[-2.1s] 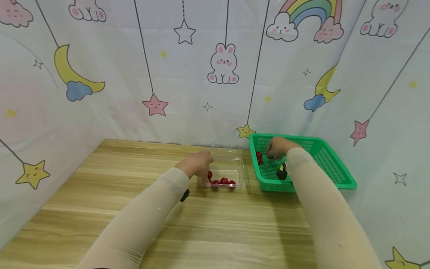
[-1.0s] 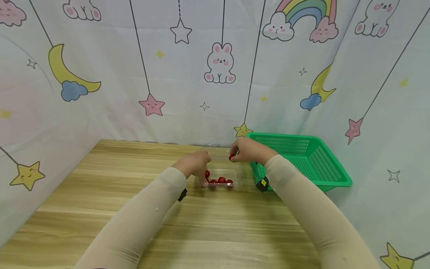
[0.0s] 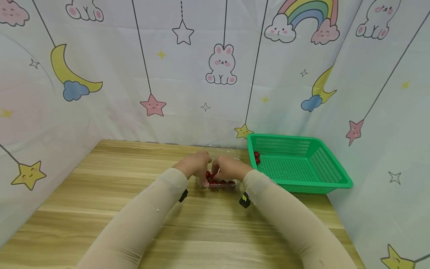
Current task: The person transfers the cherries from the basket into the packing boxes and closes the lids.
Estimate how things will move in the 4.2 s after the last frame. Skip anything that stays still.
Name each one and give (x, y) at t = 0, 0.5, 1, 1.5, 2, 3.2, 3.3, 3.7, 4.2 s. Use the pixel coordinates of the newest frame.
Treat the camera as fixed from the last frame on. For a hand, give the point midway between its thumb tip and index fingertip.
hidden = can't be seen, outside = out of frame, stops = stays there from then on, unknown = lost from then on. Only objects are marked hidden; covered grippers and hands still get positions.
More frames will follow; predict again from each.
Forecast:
red cherry: (258, 161) (258, 161) (258, 161) (258, 161) (257, 160) (255, 140) (252, 139) (235, 152) (221, 171)
right hand: (210, 176) (224, 155) (244, 144) (251, 149) (249, 153) (248, 143) (245, 142) (230, 154) (217, 172)

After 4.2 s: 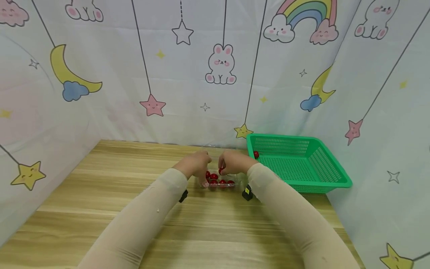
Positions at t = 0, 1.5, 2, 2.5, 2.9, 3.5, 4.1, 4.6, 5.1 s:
red cherry: (256, 154) (256, 154) (256, 155) (257, 155) (257, 151) (235, 147) (222, 176) (224, 178) (220, 176)
left hand: (207, 172) (207, 172) (208, 172) (208, 172) (208, 172) (207, 172) (207, 172) (205, 171) (202, 164)
right hand: (217, 172) (251, 144) (249, 153) (250, 158) (249, 151) (230, 149) (218, 176) (216, 169) (221, 152)

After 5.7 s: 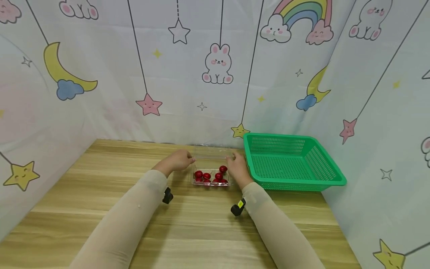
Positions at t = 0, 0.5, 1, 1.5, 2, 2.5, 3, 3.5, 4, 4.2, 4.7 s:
left hand: (191, 159) (191, 158) (190, 154) (192, 144) (189, 142) (186, 143) (188, 147) (189, 150) (187, 159) stops

